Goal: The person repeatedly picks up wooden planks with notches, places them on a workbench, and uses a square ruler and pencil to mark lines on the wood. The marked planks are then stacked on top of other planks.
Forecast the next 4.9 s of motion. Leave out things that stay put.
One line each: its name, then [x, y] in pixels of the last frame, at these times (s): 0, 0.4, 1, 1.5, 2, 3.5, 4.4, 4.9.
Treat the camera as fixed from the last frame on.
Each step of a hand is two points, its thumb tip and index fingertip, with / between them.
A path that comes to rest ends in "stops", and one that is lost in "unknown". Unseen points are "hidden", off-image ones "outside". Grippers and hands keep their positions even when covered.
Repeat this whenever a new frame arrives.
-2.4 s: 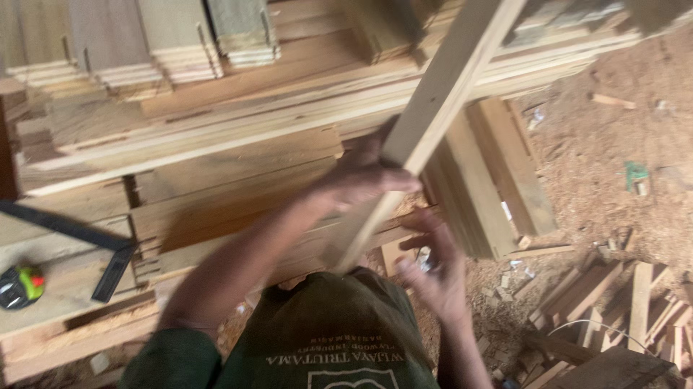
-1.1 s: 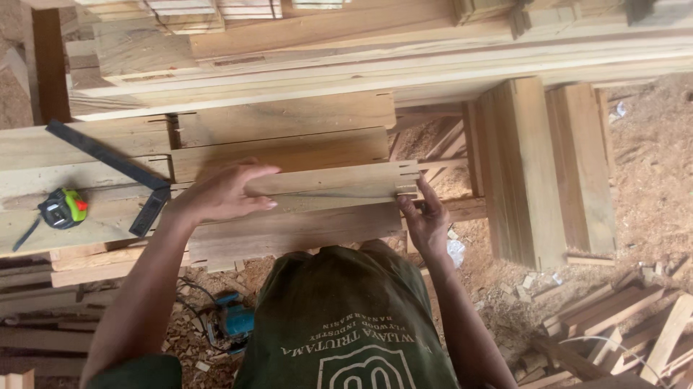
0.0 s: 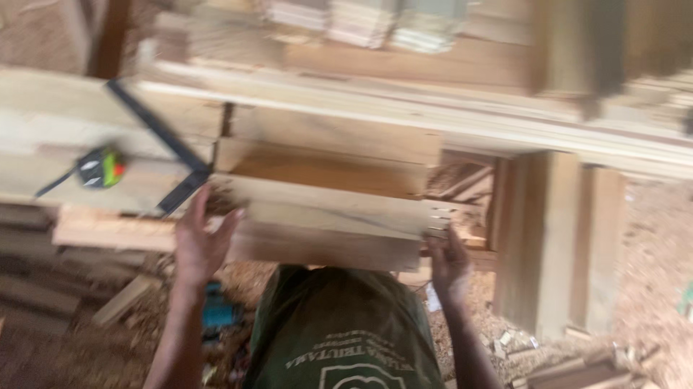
gray-green notched wooden plank: hidden outside outside outside outside [337, 242] [325, 240] [326, 239]
left hand: [239, 211]/[207, 181] [237, 209]/[215, 186] [240, 206]/[217, 182] [281, 193]/[254, 159] [644, 221]/[649, 203] [240, 240]/[207, 215] [238, 232]/[205, 209] [234, 237]/[204, 214]
right hand: [434, 240]/[450, 218] [490, 215]/[512, 205] [678, 8]/outside outside [674, 359]/[612, 287] [451, 259]/[444, 247] [440, 259]/[446, 240] [445, 250]/[451, 234]

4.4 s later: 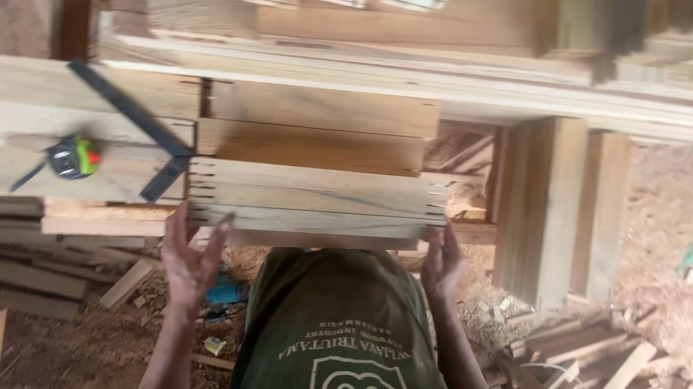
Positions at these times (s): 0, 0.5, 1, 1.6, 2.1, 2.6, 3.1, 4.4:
tan notched wooden plank: outside outside outside outside outside [422, 286] [333, 257] [293, 252]
left hand: [226, 219]/[188, 196] [222, 224]/[189, 201] [219, 220]/[170, 185] [274, 185]/[246, 148] [632, 74]/[655, 110] [359, 280]/[373, 245] [309, 254]/[319, 238] [240, 247]/[186, 218]
right hand: [438, 236]/[445, 216] [442, 228]/[448, 211] [662, 48]/outside [678, 124]/[683, 97] [549, 272]/[599, 265] [572, 293]/[546, 289] [451, 256]/[441, 255] [437, 253]/[436, 235]

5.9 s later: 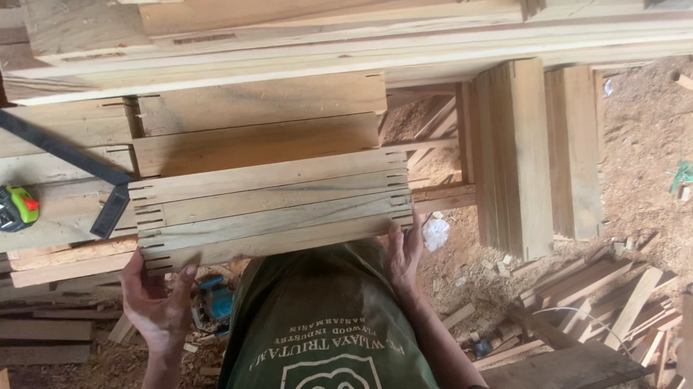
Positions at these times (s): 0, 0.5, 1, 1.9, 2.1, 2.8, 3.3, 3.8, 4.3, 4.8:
yellowish notched wooden plank: hidden hidden hidden hidden hidden hidden outside outside outside [494, 61]
left hand: [188, 265]/[151, 252] [178, 252]/[143, 241] [173, 238]/[146, 221] [183, 268]/[137, 249] [184, 266]/[137, 246] [185, 267]/[149, 246] [170, 246]/[122, 226] [159, 233]/[112, 211] [404, 162]/[416, 115] [491, 83]/[480, 48]
right hand: [397, 226]/[411, 201] [406, 219]/[418, 187] [403, 212]/[411, 183] [413, 230]/[415, 201] [420, 225]/[426, 199] [418, 217]/[415, 203] outside outside [604, 105]/[688, 87] [457, 255]/[465, 231]

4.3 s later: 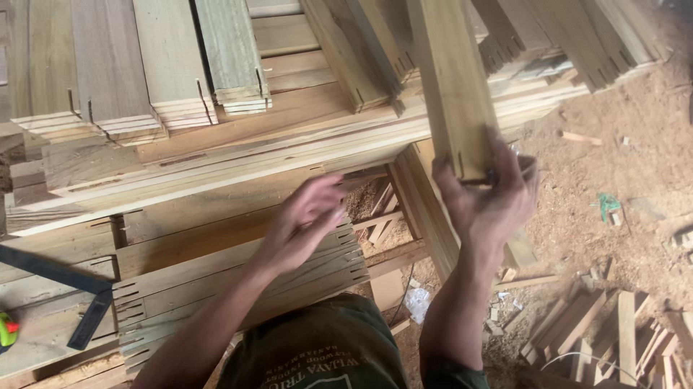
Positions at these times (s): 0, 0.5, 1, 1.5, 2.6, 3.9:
yellowish notched wooden plank: [449, 65] [374, 141] [246, 227] [238, 234] [238, 232] [235, 237]
left hand: [334, 213]/[337, 182] [377, 153]/[371, 136] [212, 258]/[201, 239] [223, 263]/[213, 234] [115, 284]/[107, 271] [111, 274]/[122, 271]
right hand: [447, 154]/[487, 136] [390, 275]/[395, 258] [394, 176]/[388, 185] [339, 192]/[326, 192] [357, 200]/[344, 198] [346, 202]/[333, 193]

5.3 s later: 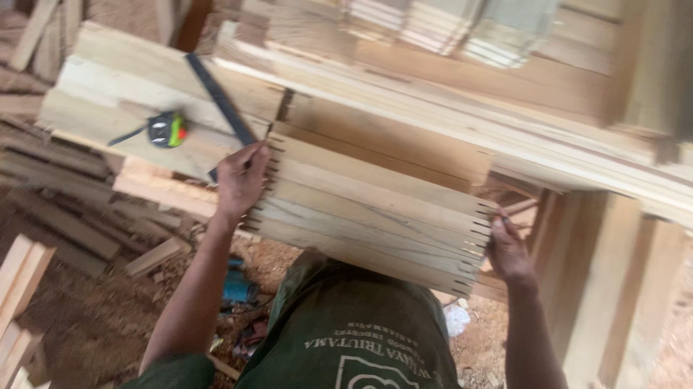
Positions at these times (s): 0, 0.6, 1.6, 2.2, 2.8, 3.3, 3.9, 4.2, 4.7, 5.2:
yellowish notched wooden plank: [382, 174] [379, 174] [379, 170] [370, 176] stops
black metal try square: [227, 108] [227, 108] [227, 108] [227, 108] [226, 113] [180, 152] [189, 125] [332, 184] [297, 185] [298, 184]
slim gray marking pen: hidden hidden hidden [507, 227] [505, 228] [406, 228] [276, 227] [212, 222] [199, 217] [203, 208]
left hand: [265, 146]/[268, 140] [267, 145]/[270, 139] [265, 147]/[268, 140] [255, 165]/[259, 150] [240, 170]/[226, 159] [240, 220]/[213, 189] [269, 245]/[271, 242] [192, 243]/[199, 245] [177, 240]/[193, 236] [189, 231]/[200, 233]
right hand: [492, 209]/[484, 197] [635, 171]/[681, 175] [533, 186]/[545, 179] [499, 220]/[507, 211] [498, 205]/[491, 203] [245, 189]/[241, 189] [290, 175]/[274, 174] [354, 120]/[352, 139] [302, 141]/[314, 129] [310, 142]/[317, 124]

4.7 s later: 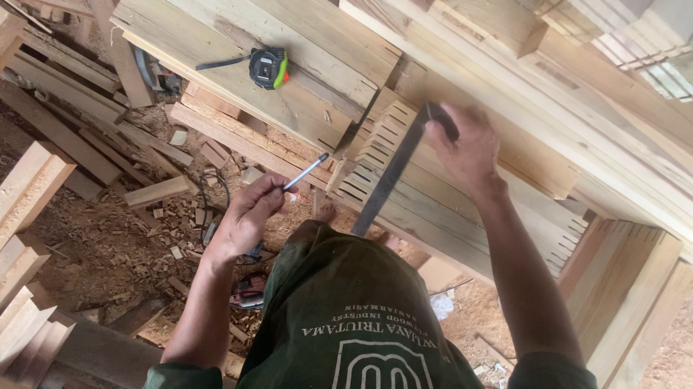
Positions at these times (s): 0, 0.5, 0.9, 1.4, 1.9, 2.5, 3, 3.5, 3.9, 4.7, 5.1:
black metal try square: [398, 162] [398, 161] [400, 159] [397, 160] [398, 159] [397, 161] [398, 159] [398, 160] [396, 161] [396, 161] [502, 116]
slim gray marking pen: [302, 175] [312, 167] [322, 162] [360, 124] [393, 130] [355, 191] [350, 215] [345, 210] [352, 210] [340, 199] [322, 140]
left hand: [277, 195]/[292, 194] [292, 188]/[304, 193] [304, 182]/[313, 191] [359, 146]/[355, 153] [413, 120]/[420, 116] [368, 186]/[373, 178] [362, 207]/[366, 200] [356, 203]/[363, 193] [365, 202]/[372, 191] [357, 198]/[359, 194] [332, 149]/[333, 169]
right hand: [427, 119]/[438, 108] [433, 121]/[441, 104] [434, 121]/[442, 105] [406, 141]/[439, 107] [403, 136]/[437, 109] [409, 140]/[439, 111] [407, 143]/[441, 108] [406, 142]/[443, 108] [406, 141]/[442, 110] [410, 144]/[441, 111] [468, 139]/[487, 100]

